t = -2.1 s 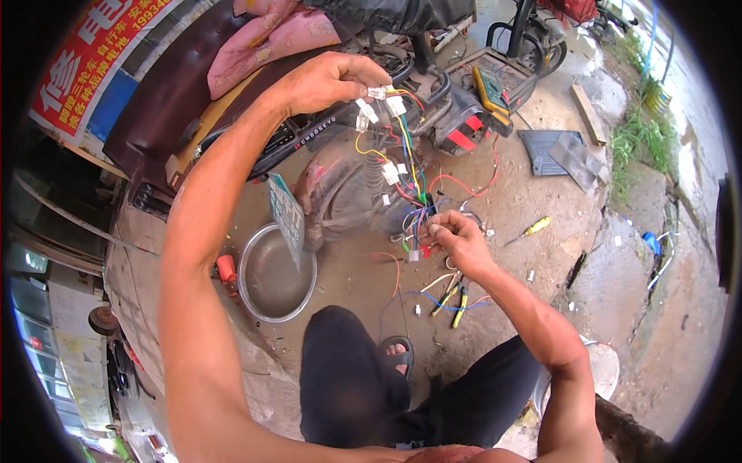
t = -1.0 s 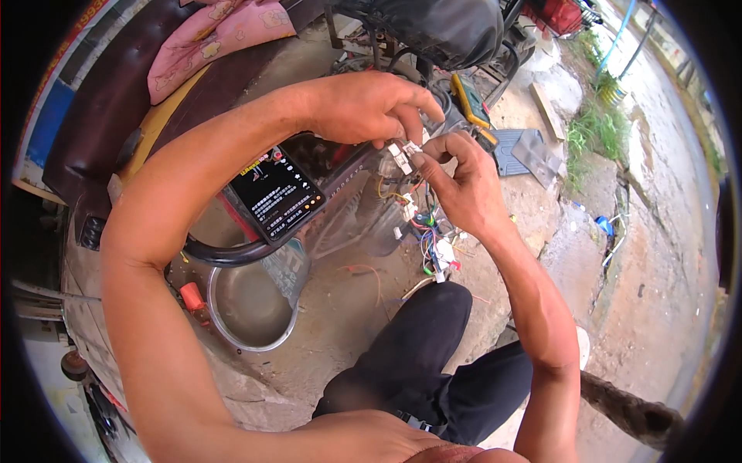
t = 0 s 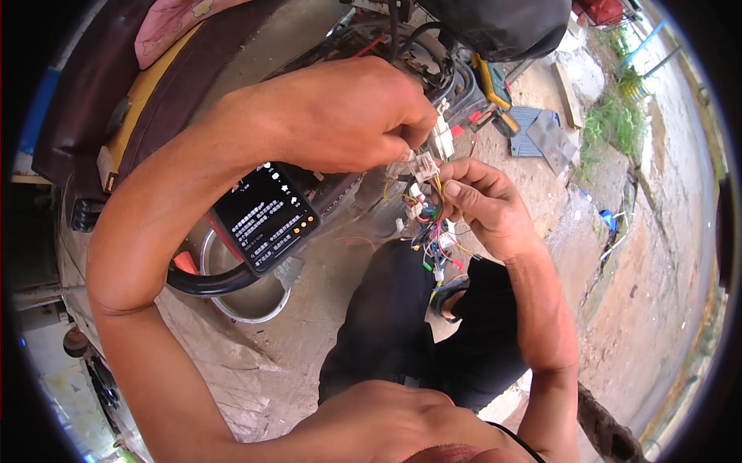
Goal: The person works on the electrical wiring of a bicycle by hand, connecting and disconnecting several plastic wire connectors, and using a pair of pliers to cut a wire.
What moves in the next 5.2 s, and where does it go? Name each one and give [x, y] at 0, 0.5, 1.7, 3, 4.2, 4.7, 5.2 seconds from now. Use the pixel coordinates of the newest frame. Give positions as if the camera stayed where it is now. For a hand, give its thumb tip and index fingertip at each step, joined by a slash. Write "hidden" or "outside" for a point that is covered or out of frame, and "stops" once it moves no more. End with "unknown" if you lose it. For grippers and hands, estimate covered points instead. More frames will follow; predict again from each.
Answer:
wire harness with white plastic connectors: [431, 156] [431, 160] [425, 189] [447, 153] [450, 158] [451, 155] [451, 153]
left hand: [393, 153]/[392, 145] [396, 153]/[394, 143] [408, 179]/[416, 168] [411, 177]/[434, 181] [408, 164]/[438, 172] [410, 166]/[437, 170] [416, 175]/[435, 179]
right hand: [448, 185]/[434, 180] [441, 203]/[430, 191] [433, 202]/[421, 201] [436, 207]/[424, 199] [460, 221]/[446, 215] [459, 222]/[446, 214] [432, 202]/[424, 205]

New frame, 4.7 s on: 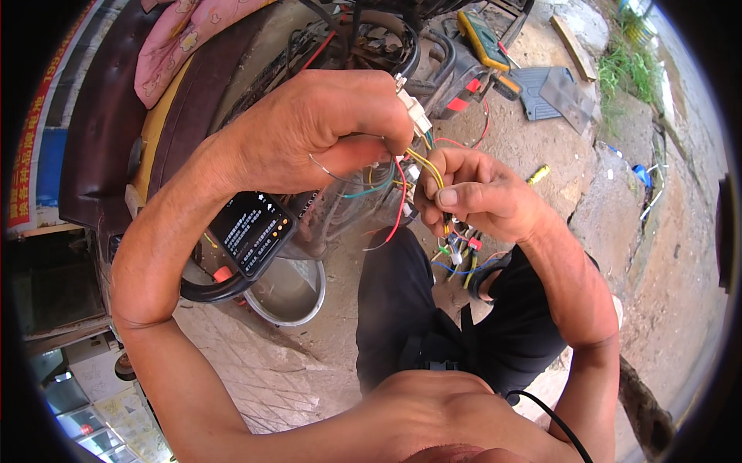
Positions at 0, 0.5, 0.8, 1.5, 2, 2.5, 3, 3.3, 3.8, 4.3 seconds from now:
wire harness with white plastic connectors: [415, 130] [414, 127] [405, 135] [383, 140] [394, 135] [385, 142] [380, 145] [387, 150] [395, 146] [395, 140]
grey controller box with multicoloured wires: [459, 243] [459, 243] [459, 243] [459, 243] [459, 243] [459, 243] [459, 243] [459, 243] [457, 233] [446, 235]
left hand: [374, 151]/[396, 149] [383, 159]/[400, 159] [384, 134]/[411, 124] [362, 102]/[374, 81] [389, 220]/[400, 205] [377, 227]/[369, 218] [388, 218]/[382, 214] [387, 254]/[372, 234] [439, 226]/[441, 218] [410, 232]/[414, 224]
right hand: [441, 201]/[429, 194] [403, 184]/[401, 189] [410, 164]/[410, 170] [411, 170]/[411, 172] [412, 176]/[419, 179] [406, 185]/[415, 179] [414, 200]/[396, 192] [413, 198]/[411, 189] [422, 177]/[414, 171] [424, 171]/[424, 162]

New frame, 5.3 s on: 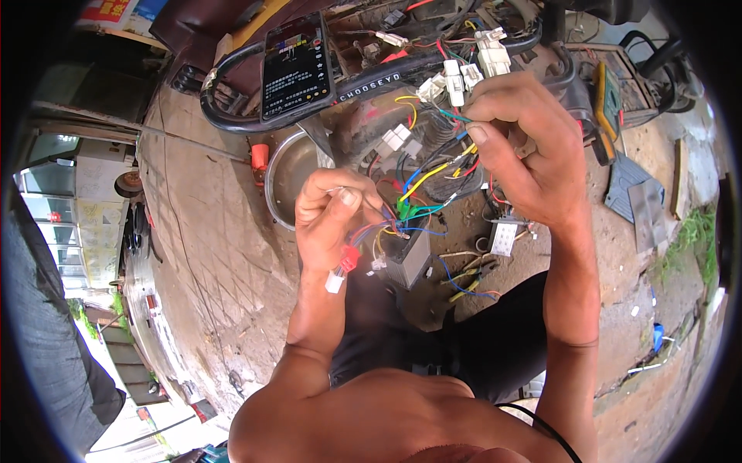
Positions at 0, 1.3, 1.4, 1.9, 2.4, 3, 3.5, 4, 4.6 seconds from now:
wire harness with white plastic connectors: [460, 76] [472, 72] [476, 72] [475, 67] [471, 69] [469, 75] [471, 76] [466, 80] [469, 82]
grey controller box with multicoloured wires: [403, 231] [432, 209] [435, 209] [433, 208] [434, 218] [439, 219] [435, 216] [429, 213] [435, 199]
left hand: [348, 194]/[358, 187] [414, 143]/[418, 135] [425, 136]/[428, 129] [426, 137]/[434, 124] [422, 155]/[416, 147] [425, 163]/[423, 127] [413, 157]/[405, 152] [420, 155]/[412, 152] [423, 147]/[425, 143]
right hand: [478, 128]/[477, 115] [490, 116]/[490, 103] [492, 116]/[490, 104] [490, 123]/[481, 104] [455, 145]/[465, 137] [453, 158]/[454, 147] [449, 169]/[460, 151] [425, 166]/[443, 154] [445, 153]/[447, 148]

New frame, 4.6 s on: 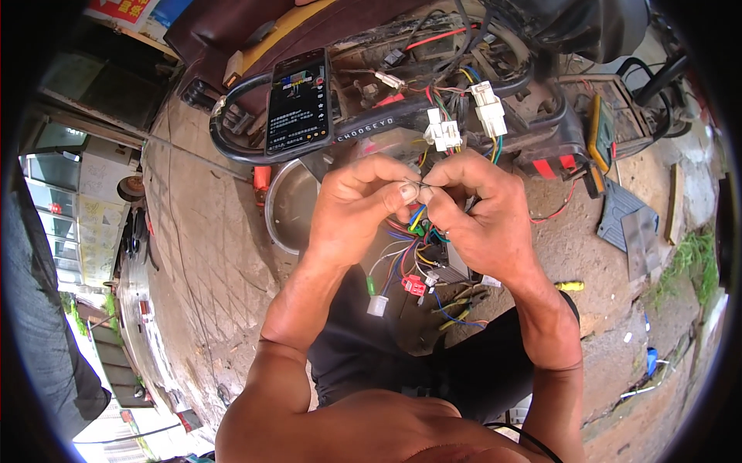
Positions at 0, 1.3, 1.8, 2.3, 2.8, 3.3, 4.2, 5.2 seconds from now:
wire harness with white plastic connectors: [457, 127] [454, 112] [454, 85] [412, 37] [394, 46] [380, 55] [425, 42] [427, 53]
grey controller box with multicoloured wires: [420, 237] [437, 225] [425, 202] [336, 70] [382, 49] [316, 84] [323, 124] [352, 99]
left hand: [412, 188]/[413, 183] [347, 239]/[333, 212] [447, 281]/[394, 185] [289, 93]/[308, 18] [383, 81]/[391, 18] [271, 5]/outside [366, 66]/[375, 35] [349, 58]/[367, 52]
right hand: [431, 195]/[434, 189] [481, 175]/[482, 170] [506, 102]/[494, 96] [427, 68]/[422, 62] [428, 50]/[432, 48] [388, 80]/[397, 86] [401, 96]/[408, 105] [432, 80]/[430, 81]

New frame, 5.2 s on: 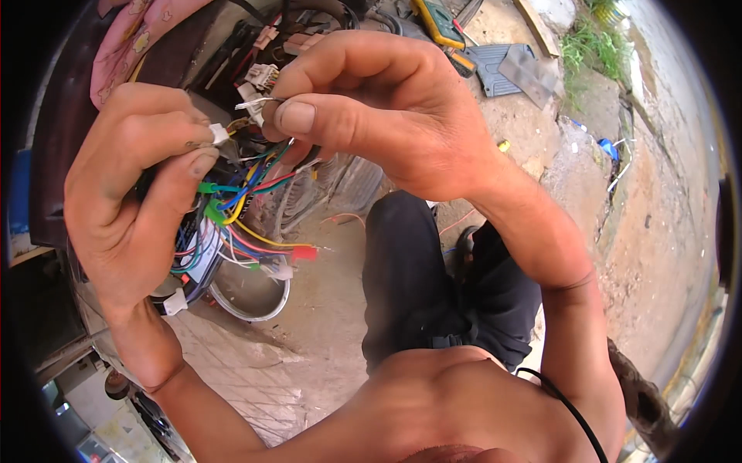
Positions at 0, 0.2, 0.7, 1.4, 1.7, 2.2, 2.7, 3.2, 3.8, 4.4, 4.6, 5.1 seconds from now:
wire harness with white plastic connectors: [253, 98] [262, 105] [281, 94] [294, 86] [272, 92] [274, 81] [263, 105] [260, 96] [263, 96] [261, 105] stops
grey controller box with multicoloured wires: [223, 203] [234, 182] [272, 161] [281, 153] [222, 205] [218, 197] [208, 218] [206, 214] [207, 215] [212, 218] stops
yellow-and-green-handled pliers: hidden hidden [443, 216] [443, 216] [446, 224] [575, 210] [314, 246] [310, 228] [299, 220] [314, 212] stops
left hand: [185, 161]/[196, 145] [168, 197]/[177, 161] outside [431, 246]/[422, 246] [438, 250]/[428, 252] [427, 261]/[424, 244] [360, 296]/[379, 289] [388, 253]/[365, 221] [370, 230]/[319, 209] [350, 231]/[303, 213] [349, 232]/[308, 218] [344, 233]/[313, 222]
right hand: [279, 125]/[276, 122] [303, 120]/[292, 118] [317, 152]/[303, 156] [347, 136]/[325, 132] [358, 114]/[327, 106] [355, 99]/[326, 98] [338, 113]/[313, 105] [328, 114]/[310, 103] [322, 125]/[305, 115] [330, 142]/[326, 131] [330, 150]/[330, 141] [333, 157]/[334, 145]

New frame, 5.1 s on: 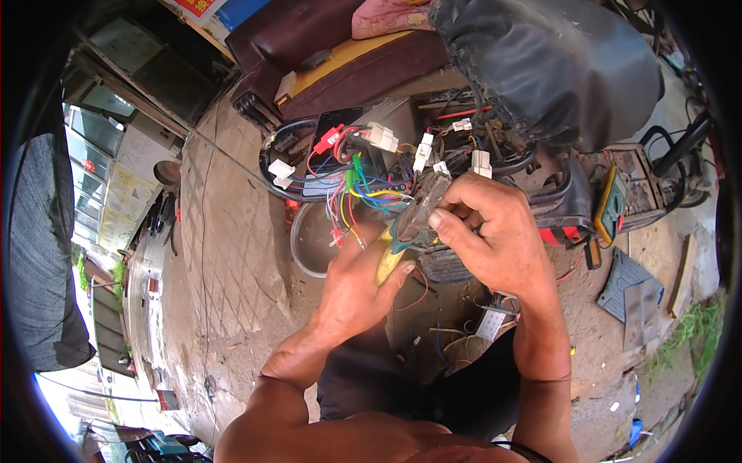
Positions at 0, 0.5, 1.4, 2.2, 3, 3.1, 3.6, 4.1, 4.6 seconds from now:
left hand: [405, 267]/[398, 242] [412, 275]/[408, 263] [412, 281]/[417, 273] [407, 277]/[411, 265] [412, 284]/[419, 278] [414, 284]/[420, 283] [408, 287]/[422, 261] [414, 282]/[418, 256] [414, 287]/[415, 284]

